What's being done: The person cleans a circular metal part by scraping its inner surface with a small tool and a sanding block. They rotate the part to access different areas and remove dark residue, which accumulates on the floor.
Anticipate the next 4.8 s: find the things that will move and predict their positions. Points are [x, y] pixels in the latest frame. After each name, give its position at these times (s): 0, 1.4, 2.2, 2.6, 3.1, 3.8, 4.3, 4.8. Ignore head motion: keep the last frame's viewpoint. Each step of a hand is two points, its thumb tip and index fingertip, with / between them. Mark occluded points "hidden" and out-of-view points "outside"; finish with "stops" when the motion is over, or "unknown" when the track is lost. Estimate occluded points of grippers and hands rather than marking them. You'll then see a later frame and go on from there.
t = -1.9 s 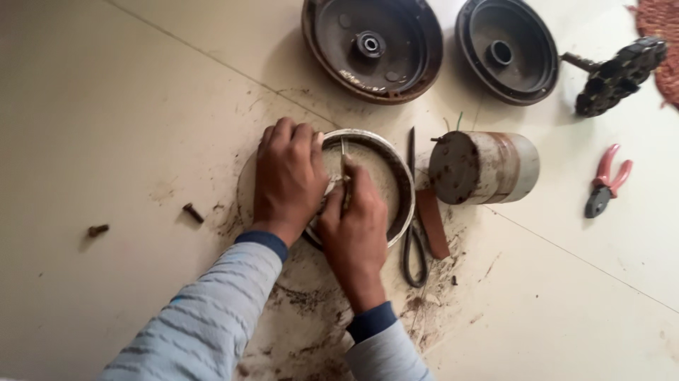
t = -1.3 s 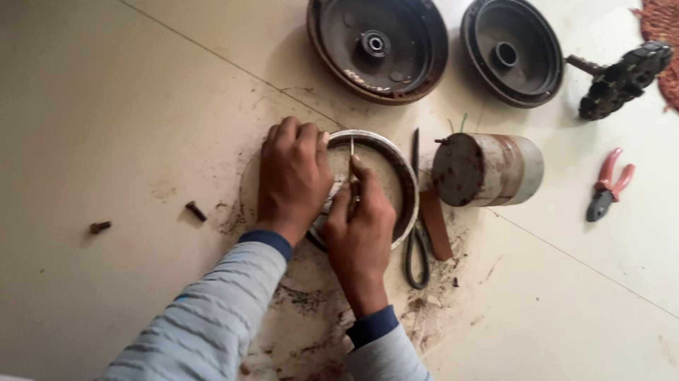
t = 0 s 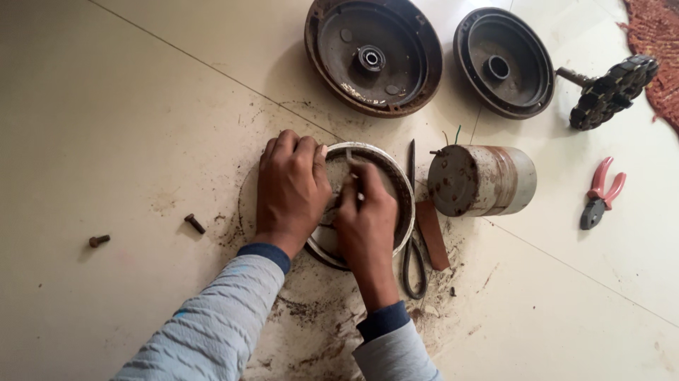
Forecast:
small yellow-handled scraping blade: [353, 185] [346, 184] [350, 181] [351, 182] [360, 182] [357, 180] [349, 182] [337, 183]
right hand: [349, 178]/[349, 167] [345, 176]/[345, 165] [349, 172]/[349, 159] [350, 176]/[342, 168] [358, 177]/[351, 169] [358, 178]/[356, 169] [346, 177]/[345, 166] [335, 187]/[331, 168]

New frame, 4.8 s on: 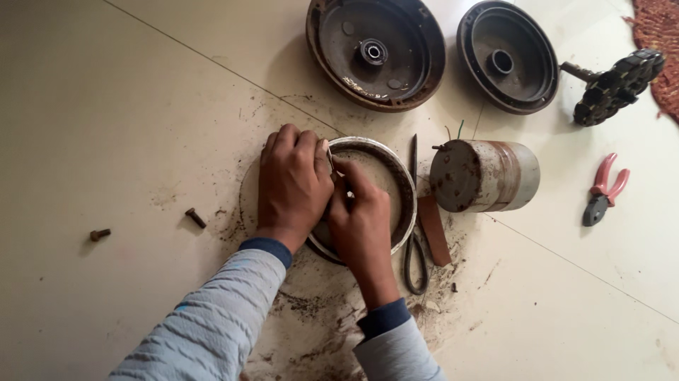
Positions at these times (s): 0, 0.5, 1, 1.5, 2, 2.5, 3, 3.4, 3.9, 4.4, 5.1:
small yellow-handled scraping blade: [338, 179] [339, 179] [349, 178] [363, 177] [359, 177] [357, 176] [354, 177] [355, 176] [353, 177] [344, 180] [346, 178]
right hand: [337, 182]/[333, 163] [337, 182]/[334, 162] [345, 176]/[345, 162] [358, 176]/[358, 164] [353, 169]/[354, 158] [353, 170]/[355, 157] [348, 168]/[350, 152] [350, 167]/[352, 155] [349, 169]/[351, 158] [338, 177]/[336, 154] [344, 177]/[342, 157]

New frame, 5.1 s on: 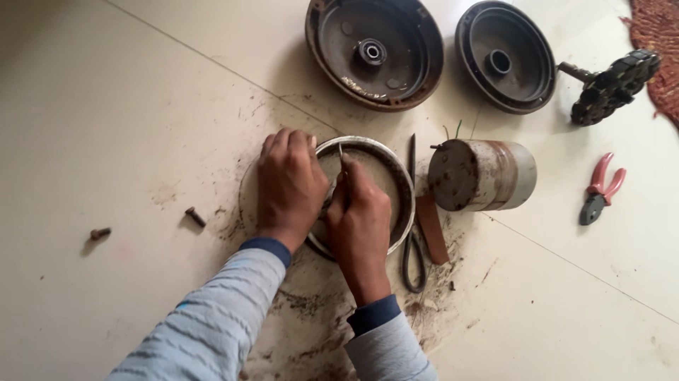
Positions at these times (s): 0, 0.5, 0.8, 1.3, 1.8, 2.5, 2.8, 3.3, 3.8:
small yellow-handled scraping blade: [345, 177] [356, 177] [355, 178] [374, 183] [362, 178] [363, 178] [335, 177] [347, 178] [347, 178]
right hand: [342, 176]/[341, 156] [353, 175]/[354, 166] [349, 170]/[350, 161] [371, 176]/[372, 170] [353, 169]/[357, 155] [354, 172]/[357, 154] [336, 182]/[331, 159] [345, 174]/[341, 154] [346, 174]/[342, 152]

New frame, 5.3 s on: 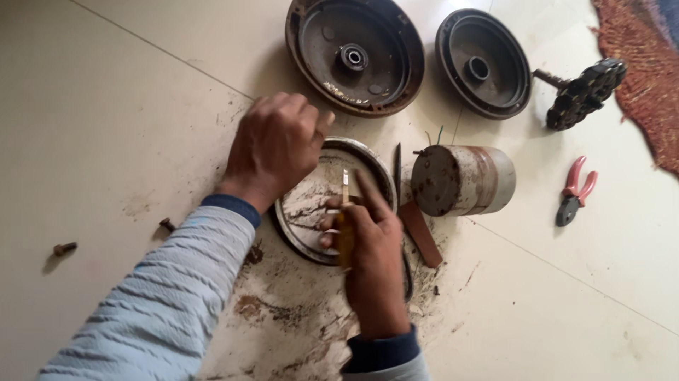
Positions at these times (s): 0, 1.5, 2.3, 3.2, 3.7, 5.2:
small yellow-handled scraping blade: [346, 217] [337, 180] [350, 183] [343, 180] [337, 182] [342, 178]
left hand: [326, 119]/[307, 127] [295, 157]/[290, 141] [302, 158]/[301, 142] [297, 160]/[296, 146] stops
right hand: [347, 206]/[356, 169] [331, 189]/[335, 162] [343, 191]/[352, 161] [339, 188]/[344, 157] [338, 192]/[342, 169] [339, 189]/[344, 156]

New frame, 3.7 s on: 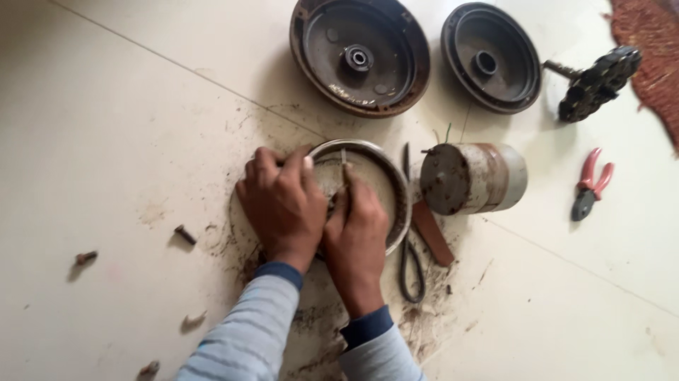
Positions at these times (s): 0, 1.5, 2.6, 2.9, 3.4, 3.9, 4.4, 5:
left hand: [308, 161]/[305, 149] [308, 161]/[305, 150] [302, 160]/[300, 147] [303, 159]/[300, 148] [302, 159]/[298, 146] [300, 160]/[297, 146] [294, 160]/[291, 147] [294, 161]/[290, 149]
right hand: [347, 193]/[350, 169] [348, 189]/[352, 156] [346, 185]/[349, 152] [340, 185]/[340, 157] [337, 187]/[337, 155] [338, 189]/[340, 155] [341, 189]/[346, 158] [351, 186]/[364, 157]

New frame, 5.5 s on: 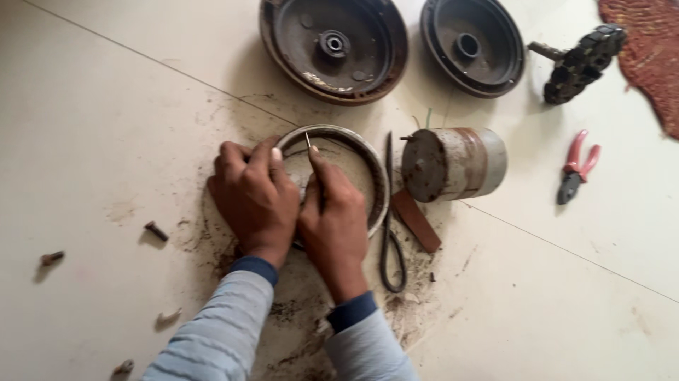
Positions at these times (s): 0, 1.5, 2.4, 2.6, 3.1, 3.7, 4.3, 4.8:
small yellow-handled scraping blade: [315, 169] [306, 175] [318, 173] [321, 170] [316, 176] [327, 171] [343, 170] [336, 168]
right hand: [312, 177]/[309, 147] [305, 188]/[298, 155] [314, 178]/[311, 149] [322, 178]/[320, 146] [317, 183]/[314, 157] [324, 178]/[325, 153] [339, 176]/[346, 149] [335, 178]/[341, 148]

